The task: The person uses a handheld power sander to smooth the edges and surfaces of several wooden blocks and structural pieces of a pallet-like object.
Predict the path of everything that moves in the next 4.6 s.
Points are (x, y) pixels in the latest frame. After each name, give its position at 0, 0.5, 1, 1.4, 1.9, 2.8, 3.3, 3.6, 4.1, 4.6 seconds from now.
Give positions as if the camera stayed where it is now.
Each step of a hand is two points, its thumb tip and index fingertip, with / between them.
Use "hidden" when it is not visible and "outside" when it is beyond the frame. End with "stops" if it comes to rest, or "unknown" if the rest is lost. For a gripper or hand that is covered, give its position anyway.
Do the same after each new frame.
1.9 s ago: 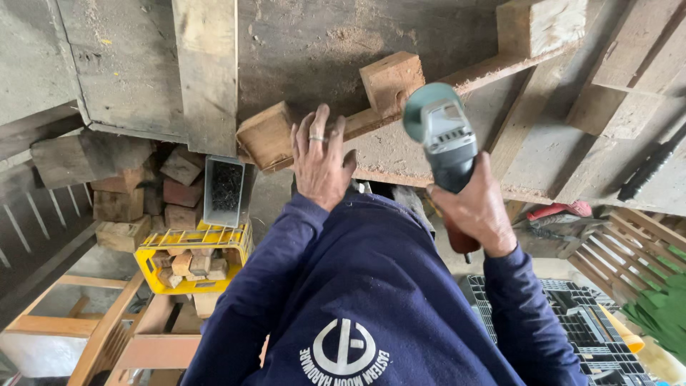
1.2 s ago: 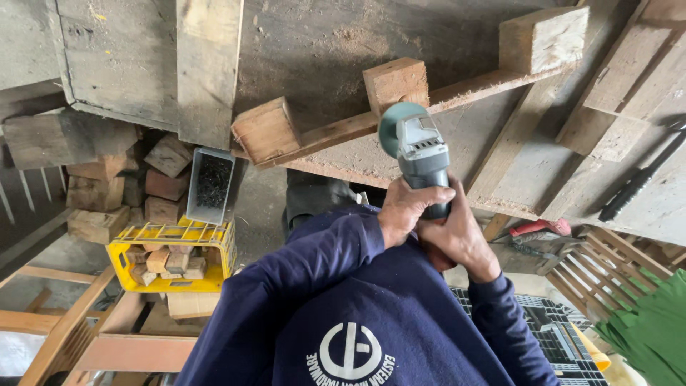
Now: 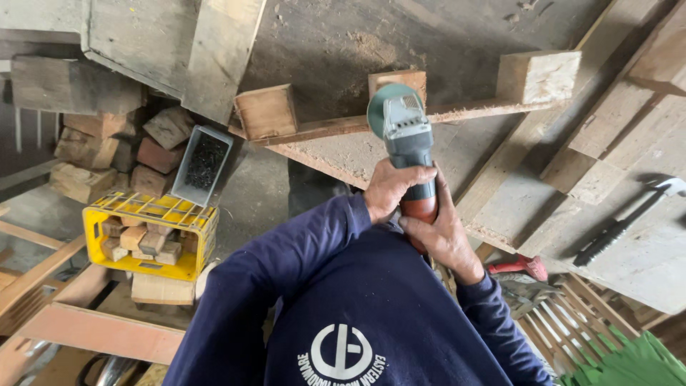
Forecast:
angle grinder with green sanding disc: (408, 152) (425, 172) (437, 159) (442, 166) (429, 142) (408, 164) (434, 172) (435, 175) (441, 171) (432, 161)
left hand: (429, 173)/(430, 166) (449, 184)/(447, 178) (460, 174)/(459, 168) (466, 176)/(465, 171) (450, 161)/(451, 156) (433, 177)/(433, 170) (459, 189)/(458, 181) (459, 191)/(459, 182) (459, 198)/(457, 186) (447, 185)/(447, 171)
right hand: (401, 222)/(431, 166) (419, 234)/(451, 175) (433, 221)/(458, 166) (440, 226)/(467, 173) (431, 209)/(456, 155) (414, 229)/(438, 165) (432, 235)/(460, 178) (432, 238)/(460, 179) (432, 237)/(463, 184) (421, 226)/(459, 172)

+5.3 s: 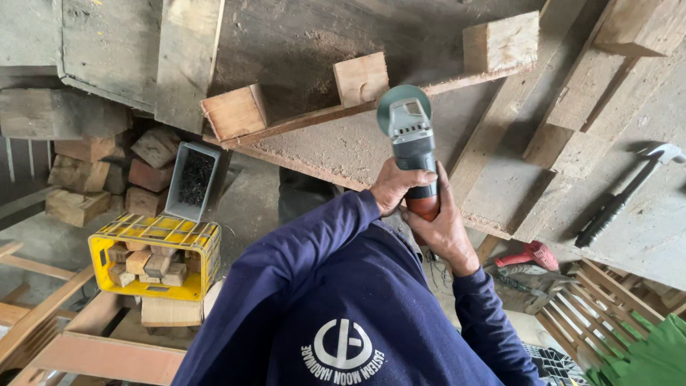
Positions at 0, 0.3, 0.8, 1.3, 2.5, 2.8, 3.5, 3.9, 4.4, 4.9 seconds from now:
angle grinder with green sanding disc: (414, 153) (415, 153) (333, 171) (329, 171) (293, 173) (307, 171) (412, 149) (316, 173) (251, 183) (273, 175)
left hand: (431, 177)/(431, 165) (434, 178)/(432, 164) (347, 195)/(348, 182) (338, 199)/(339, 187) (309, 194)/(313, 183) (321, 192)/(324, 180) (424, 177)/(430, 166) (331, 201)/(335, 187) (271, 198)/(274, 186) (288, 195)/(293, 182)
right hand: (404, 215)/(440, 162) (406, 218)/(435, 165) (321, 233)/(354, 181) (301, 225)/(338, 188) (297, 234)/(322, 178) (308, 231)/(335, 176) (386, 209)/(426, 166) (320, 238)/(343, 190) (266, 240)/(282, 179) (272, 237)/(296, 178)

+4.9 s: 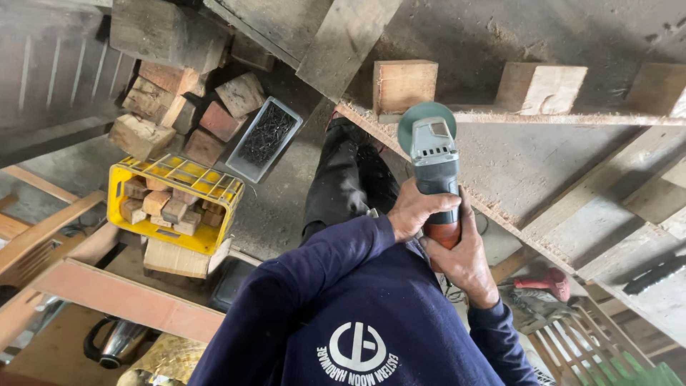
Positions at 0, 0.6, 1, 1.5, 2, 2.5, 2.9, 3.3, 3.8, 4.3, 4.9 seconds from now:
angle grinder with green sanding disc: (436, 175) (408, 138) (414, 143) (436, 141) (410, 133) (411, 141) (409, 148) (412, 148) (411, 153) (407, 166) (410, 131)
left hand: (454, 201)/(452, 186) (430, 160)/(432, 151) (437, 163)/(438, 152) (458, 164)/(458, 152) (436, 151)/(435, 142) (437, 161)/(436, 152) (436, 165)/(435, 157) (438, 165)/(440, 158) (438, 166)/(438, 159) (433, 178)/(435, 171) (434, 153)/(435, 145)
right hand: (423, 239)/(461, 184) (420, 211)/(446, 142) (424, 212)/(453, 148) (435, 213)/(469, 148) (418, 205)/(447, 141) (419, 215)/(449, 156) (417, 221)/(445, 158) (420, 221)/(448, 158) (429, 227)/(451, 166) (422, 235)/(444, 166) (417, 208)/(446, 151)

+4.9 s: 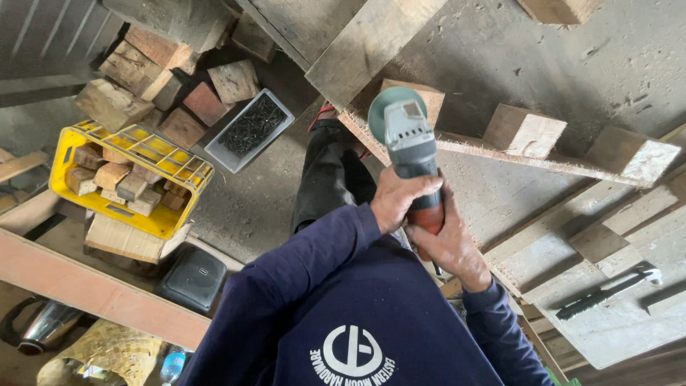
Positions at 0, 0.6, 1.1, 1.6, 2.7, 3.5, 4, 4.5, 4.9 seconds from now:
angle grinder with green sanding disc: (413, 155) (423, 166) (415, 160) (423, 175) (440, 191) (430, 184) (453, 163) (471, 142) (442, 132)
left hand: (435, 182)/(434, 174) (446, 191)/(444, 182) (440, 183)/(437, 175) (446, 200)/(444, 192) (464, 214)/(459, 204) (454, 210)/(449, 201) (476, 188)/(473, 181) (505, 166)/(496, 145) (481, 150)/(469, 127)
right hand: (409, 229)/(440, 179) (415, 238)/(444, 196) (410, 232)/(440, 185) (410, 245)/(440, 198) (428, 258)/(454, 213) (420, 254)/(446, 207) (439, 232)/(475, 189) (501, 204)/(505, 138) (489, 186)/(472, 119)

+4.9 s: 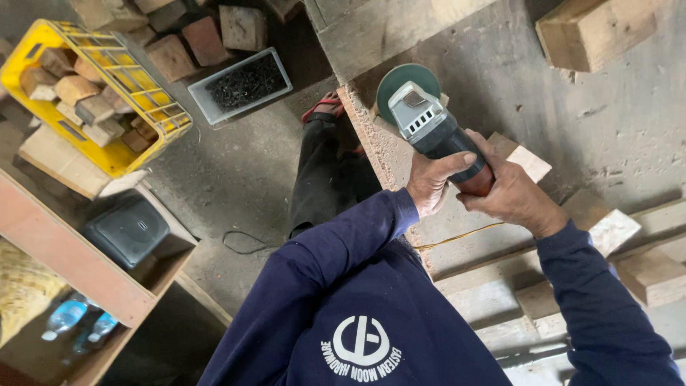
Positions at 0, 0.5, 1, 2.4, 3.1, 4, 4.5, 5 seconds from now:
angle grinder with green sanding disc: (436, 133) (440, 130) (443, 131) (444, 126) (440, 121) (460, 124) (466, 149) (495, 148)
left hand: (469, 160)/(463, 137) (474, 156)/(467, 131) (480, 149)/(472, 130) (483, 147)/(481, 130) (474, 142)/(467, 117) (488, 156)/(486, 134) (500, 171)/(496, 149) (521, 177)/(522, 161)
right hand: (465, 202)/(469, 129) (469, 197)/(470, 125) (479, 197)/(475, 124) (485, 187)/(476, 113) (475, 187)/(476, 107) (477, 199)/(493, 124) (487, 210)/(499, 135) (491, 220)/(517, 160)

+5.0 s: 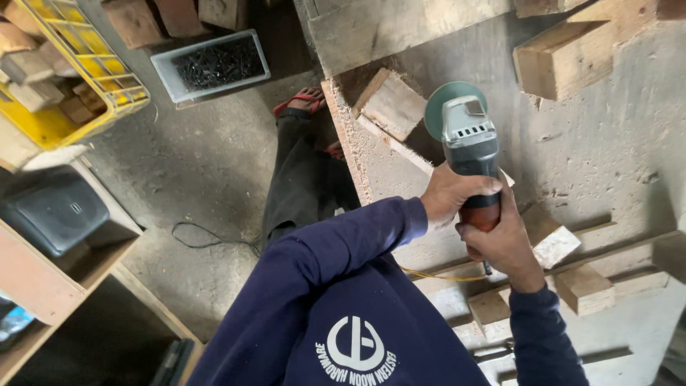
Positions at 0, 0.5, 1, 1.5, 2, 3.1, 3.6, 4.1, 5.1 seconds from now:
angle grinder with green sanding disc: (472, 158) (397, 154) (426, 167) (376, 188) (419, 232) (516, 297) (525, 323) (471, 288) (372, 334)
wooden pallet plank with three blocks: (472, 195) (472, 195) (472, 195) (472, 195) (472, 195) (472, 195) (472, 195) (472, 195) (478, 276)
left hand: (494, 188)/(494, 173) (419, 179)/(418, 167) (440, 196)/(438, 187) (386, 222)/(389, 212) (420, 263)/(421, 252) (516, 324)/(511, 309) (520, 343)/(512, 329) (476, 253)/(461, 228) (445, 272)/(509, 269)
right hand: (461, 227)/(489, 172) (389, 229)/(430, 168) (393, 228)/(435, 192) (340, 247)/(392, 212) (376, 268)/(422, 254) (479, 327)/(516, 313) (493, 332)/(512, 330) (459, 288)/(466, 285) (372, 335)/(374, 325)

